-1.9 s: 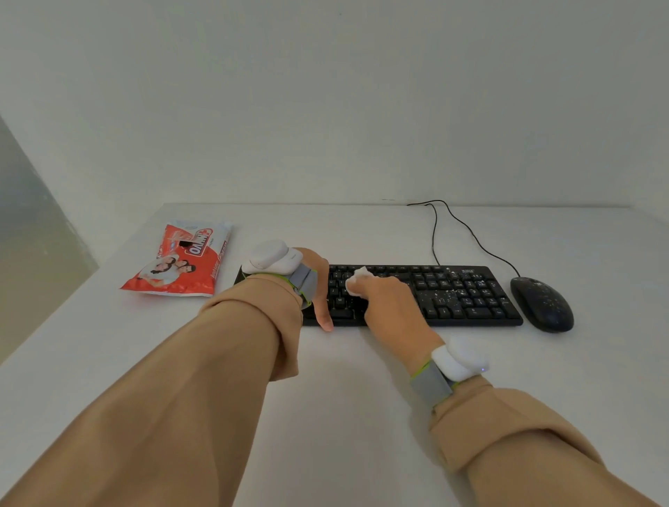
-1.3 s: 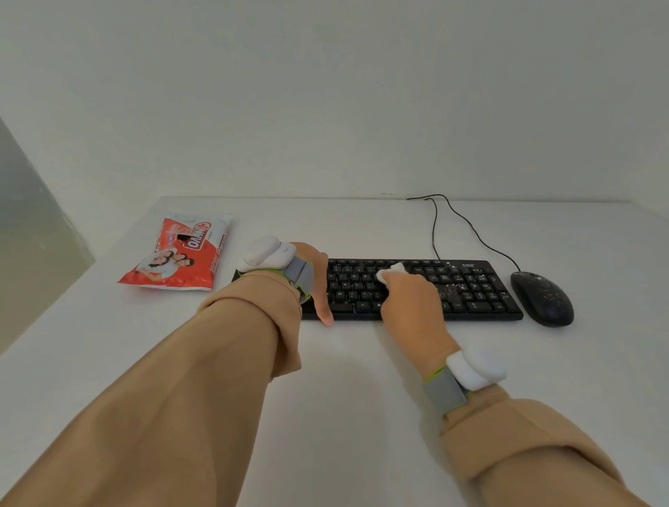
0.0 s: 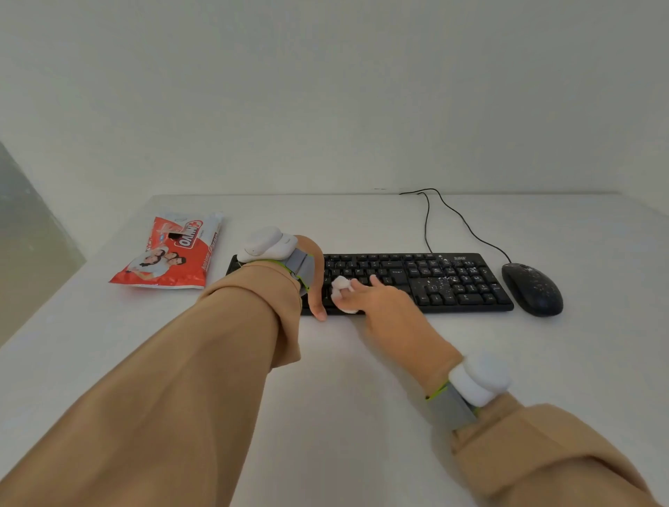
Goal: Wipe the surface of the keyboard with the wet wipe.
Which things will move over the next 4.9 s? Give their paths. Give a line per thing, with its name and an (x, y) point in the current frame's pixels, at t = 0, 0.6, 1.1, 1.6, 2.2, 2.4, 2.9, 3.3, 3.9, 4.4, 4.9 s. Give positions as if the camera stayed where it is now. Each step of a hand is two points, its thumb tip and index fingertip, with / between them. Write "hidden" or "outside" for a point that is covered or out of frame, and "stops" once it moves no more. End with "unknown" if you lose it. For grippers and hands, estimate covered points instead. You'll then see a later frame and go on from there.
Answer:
white wet wipe: (342, 292) (368, 278) (361, 282) (417, 246) (419, 277) (420, 286) (420, 284) (427, 290) (432, 291) (427, 289) (425, 278)
left hand: (334, 318)/(308, 286) (323, 316)/(309, 265) (324, 314)/(311, 262) (330, 317)/(307, 282) (332, 319)/(311, 277) (331, 321)/(308, 282) (324, 322)/(336, 253) (322, 320)/(333, 252) (323, 321)/(332, 254) (326, 322)/(337, 249) (326, 322)/(338, 249)
right hand: (372, 308)/(333, 293) (382, 298)/(358, 279) (397, 298)/(355, 284) (430, 253)/(415, 240) (440, 299)/(410, 280) (424, 300)/(406, 290) (447, 307)/(411, 281) (463, 307)/(423, 282) (468, 311)/(426, 285) (453, 309)/(418, 282) (443, 304)/(412, 282)

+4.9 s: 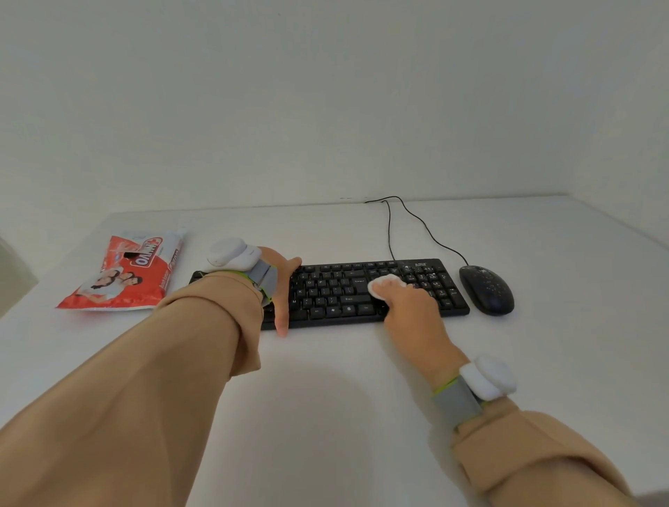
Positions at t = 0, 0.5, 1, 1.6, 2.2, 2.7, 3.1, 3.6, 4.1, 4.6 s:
white wet wipe: (384, 285) (411, 254) (401, 271) (403, 274) (406, 275) (398, 265) (415, 258) (425, 271) (432, 287) (391, 291)
black keyboard: (328, 294) (326, 294) (328, 295) (325, 295) (321, 293) (321, 292) stops
left hand: (287, 336)/(300, 260) (283, 333)/(300, 260) (284, 332)/(297, 269) (292, 336)/(300, 274) (292, 335)/(299, 266) (288, 333)/(298, 261) (291, 334)/(295, 266) (294, 331)/(282, 277) (292, 330)/(285, 275) (287, 333)/(286, 270)
right hand: (401, 310)/(372, 290) (430, 268)/(413, 249) (427, 285)/(398, 266) (425, 288)/(398, 274) (427, 291)/(402, 270) (420, 274)/(402, 262) (435, 263)/(416, 254) (444, 284)/(426, 273) (448, 302)/(431, 302) (401, 316)/(393, 322)

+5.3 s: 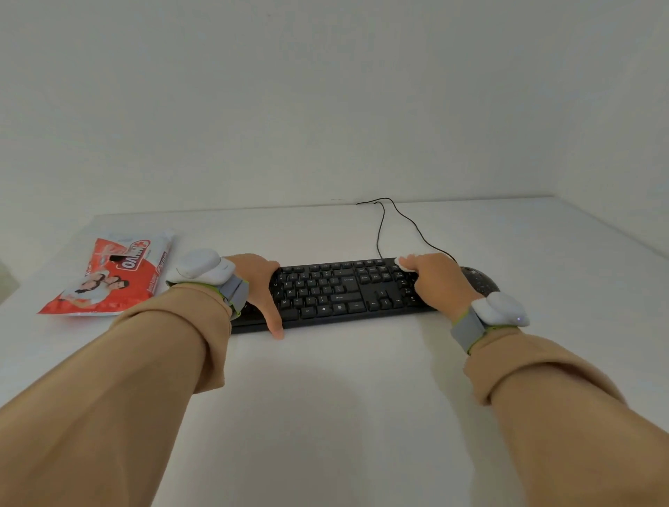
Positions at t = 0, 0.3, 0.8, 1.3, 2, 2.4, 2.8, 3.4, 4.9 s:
white wet wipe: (402, 263) (412, 272) (418, 290) (386, 247) (397, 289) (406, 300) (370, 255) (359, 287) (296, 269)
right hand: (426, 277)/(402, 259) (430, 289)/(408, 271) (438, 305)/(418, 290) (402, 256)/(383, 247) (421, 304)/(395, 280) (410, 305)/(394, 298) (383, 267)/(369, 251) (385, 306)/(356, 291) (310, 281)/(299, 279)

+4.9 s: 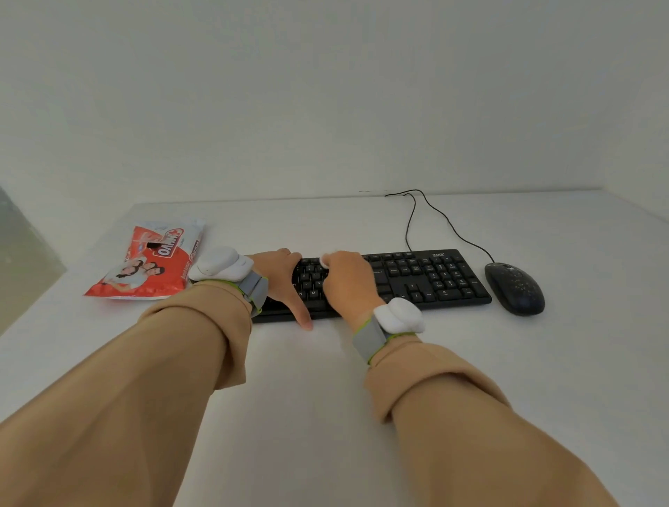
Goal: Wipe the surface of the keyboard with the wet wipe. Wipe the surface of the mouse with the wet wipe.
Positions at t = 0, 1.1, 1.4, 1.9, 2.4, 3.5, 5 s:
white wet wipe: (324, 261) (326, 255) (272, 259) (219, 268) (231, 267) (345, 291) (461, 233)
black keyboard: (340, 285) (341, 286) (343, 285) (346, 284) (355, 282) stops
left hand: (313, 324)/(300, 271) (279, 301)/(227, 246) (267, 328)/(206, 249) (265, 321)/(202, 247) (270, 318)/(236, 263) (265, 317)/(236, 261) (430, 289)/(391, 220)
right hand: (338, 274)/(327, 271) (337, 262)/(325, 249) (285, 269)/(274, 261) (237, 273)/(221, 269) (248, 273)/(229, 270) (353, 295)/(352, 306) (480, 221)/(451, 219)

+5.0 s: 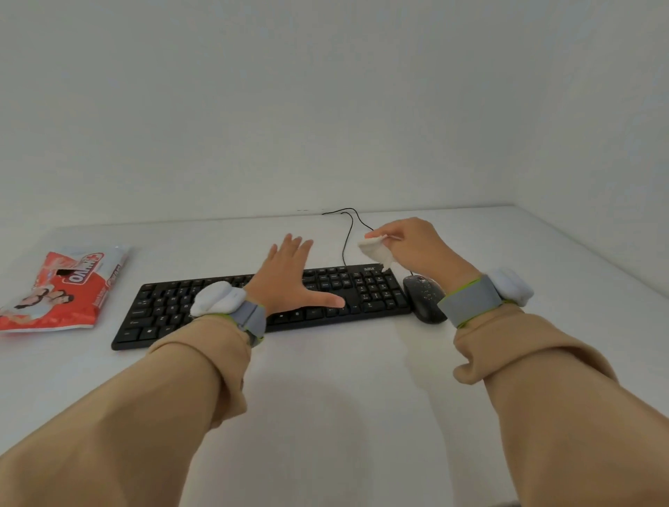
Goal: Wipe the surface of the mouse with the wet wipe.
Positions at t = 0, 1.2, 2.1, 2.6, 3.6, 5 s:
white wet wipe: (375, 249) (425, 282) (421, 286) (413, 277) (426, 268) (442, 263)
left hand: (343, 303)/(313, 238) (450, 321)/(412, 285) (443, 320)/(407, 278) (441, 326)/(402, 271) (443, 316)/(412, 274) (445, 318)/(411, 283)
right hand: (390, 237)/(366, 236) (445, 288)/(420, 276) (436, 292)/(412, 284) (432, 275)/(404, 276) (433, 266)/(420, 262) (459, 263)/(440, 260)

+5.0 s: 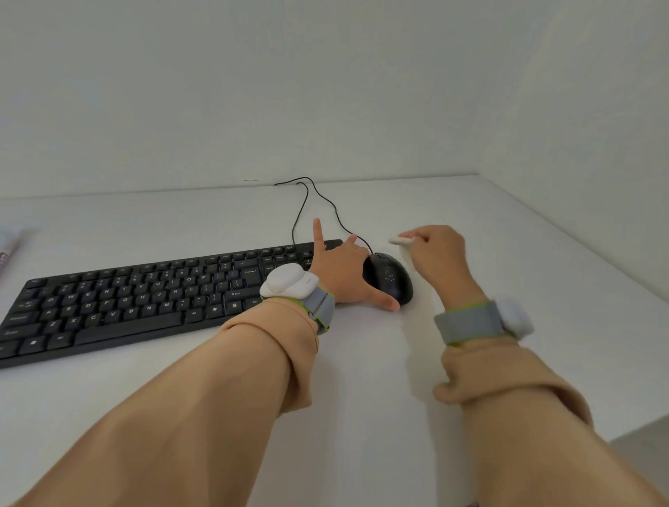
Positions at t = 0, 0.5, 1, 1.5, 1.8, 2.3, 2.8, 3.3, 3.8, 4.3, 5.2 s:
white wet wipe: (401, 240) (394, 259) (404, 295) (372, 263) (373, 269) (411, 277) (380, 270) (380, 286) (393, 264) (391, 285) (372, 250)
left hand: (404, 303)/(369, 263) (406, 302)/(368, 270) (405, 300)/(368, 262) (390, 288)/(368, 266) (393, 293)/(367, 258) (400, 318)/(368, 257) (400, 312)/(363, 263) (392, 327)/(364, 258) (400, 308)/(367, 260) (398, 305)/(367, 254) (394, 294)/(357, 246)
right hand: (420, 241)/(400, 238) (416, 266)/(395, 255) (412, 296)/(401, 302) (382, 271)/(360, 271) (396, 290)/(367, 278) (441, 278)/(412, 274) (391, 295)/(365, 274) (393, 311)/(369, 299) (416, 274)/(393, 254) (409, 303)/(387, 292) (381, 245)/(362, 250)

